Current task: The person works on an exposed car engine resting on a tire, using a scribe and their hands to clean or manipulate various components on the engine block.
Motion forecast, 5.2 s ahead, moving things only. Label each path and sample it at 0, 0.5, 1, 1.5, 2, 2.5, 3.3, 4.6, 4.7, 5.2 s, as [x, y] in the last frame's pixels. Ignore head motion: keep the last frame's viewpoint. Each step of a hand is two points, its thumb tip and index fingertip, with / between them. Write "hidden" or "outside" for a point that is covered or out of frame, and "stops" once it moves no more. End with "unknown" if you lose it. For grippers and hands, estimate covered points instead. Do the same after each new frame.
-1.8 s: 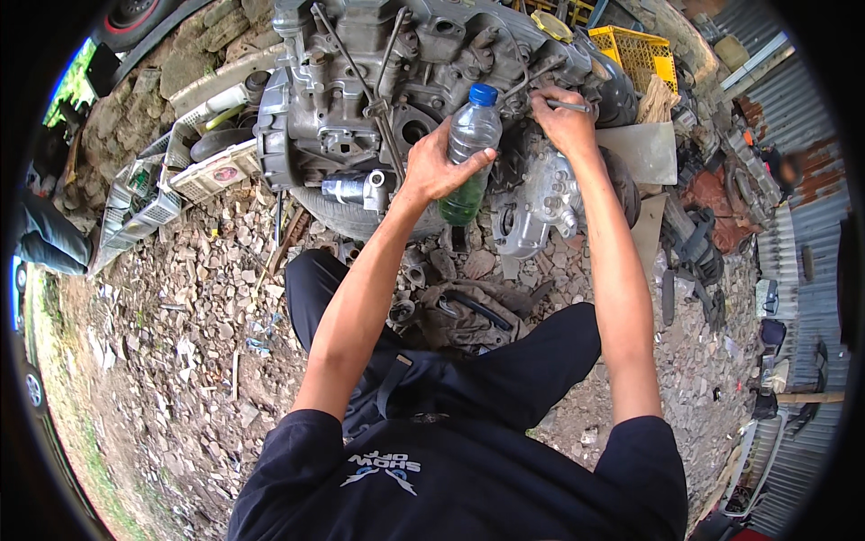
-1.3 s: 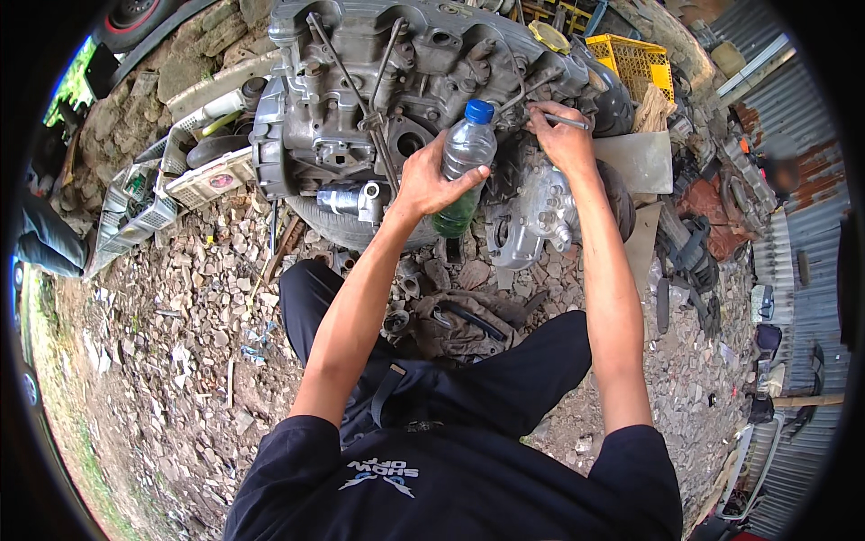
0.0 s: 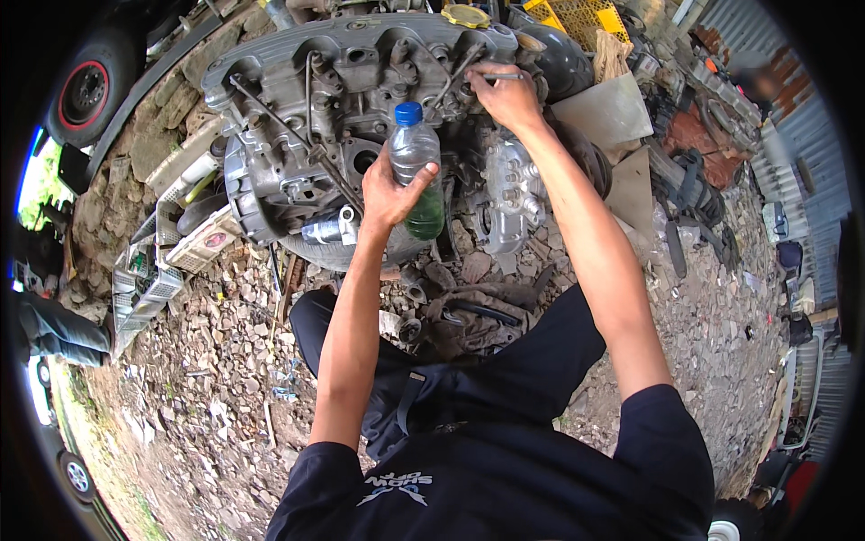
thin metal scribe: [495, 76] [488, 73] [504, 73] [493, 75] [494, 77] [507, 71] [499, 80] [487, 91] [490, 91] [483, 94]
right hand: [469, 74]/[468, 71] [468, 75]/[470, 71] [471, 75]/[474, 71] [476, 72]/[476, 71] [478, 71]/[480, 71] [488, 66]/[491, 75] [482, 70]/[483, 75] [463, 80]/[466, 84] stops

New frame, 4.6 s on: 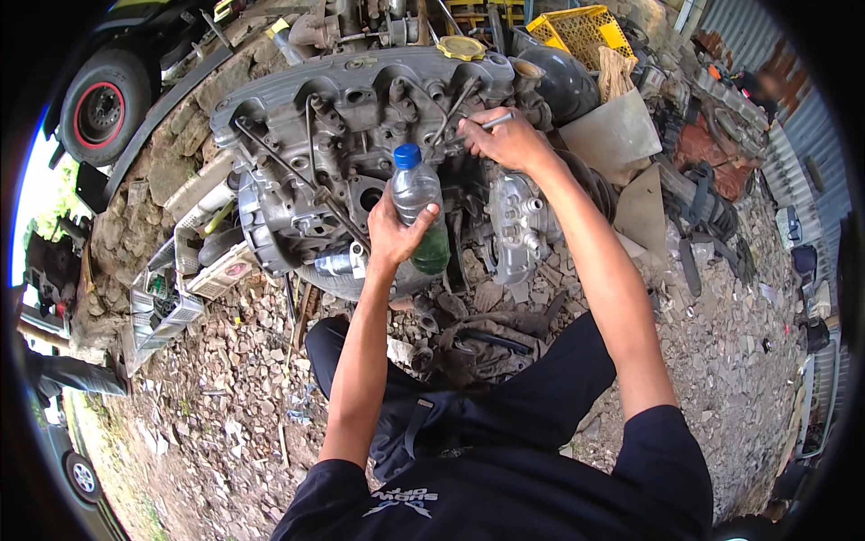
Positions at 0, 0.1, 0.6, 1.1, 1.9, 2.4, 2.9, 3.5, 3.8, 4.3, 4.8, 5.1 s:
thin metal scribe: [488, 124] [491, 124] [484, 127] [497, 112] [489, 115] [495, 109] [493, 110] [499, 109] [492, 109] [508, 102] [510, 126] [507, 139]
left hand: [439, 207]/[413, 183] [440, 206]/[414, 182] [440, 205]/[413, 183] [440, 206]/[412, 182] [438, 204]/[412, 181] [438, 204]/[411, 180] [437, 206]/[410, 181] [421, 199]/[410, 188] [423, 197]/[411, 188] [437, 206]/[415, 183] [439, 224]/[417, 203] [457, 201]/[425, 194]
right hand: [463, 115]/[467, 118] [466, 113]/[472, 115] [465, 115]/[469, 118] [469, 106]/[470, 112] [466, 108]/[469, 113] [468, 104]/[469, 108] [468, 109]/[468, 117] [466, 109]/[470, 110] [466, 107]/[474, 105] [485, 105]/[486, 101] [484, 121]/[487, 117] [478, 125]/[478, 125]

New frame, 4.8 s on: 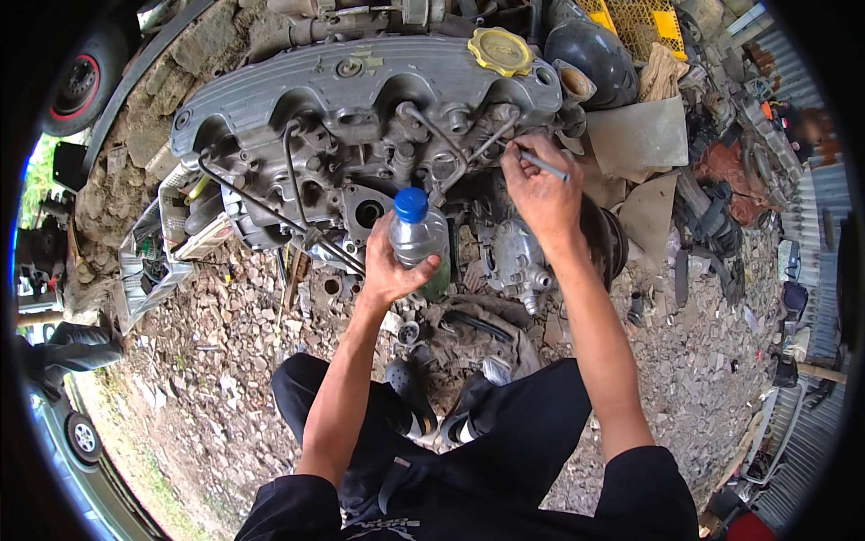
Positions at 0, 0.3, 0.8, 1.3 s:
clear plastic bottle with blue cap and green liquid: [419, 243] [432, 239] [443, 232] [451, 239]
thin metal scribe: [539, 162] [532, 182] [538, 181] [548, 182]
left hand: [439, 259]/[418, 220] [463, 247]/[428, 216] [462, 256]/[436, 214] [468, 261]/[438, 215]

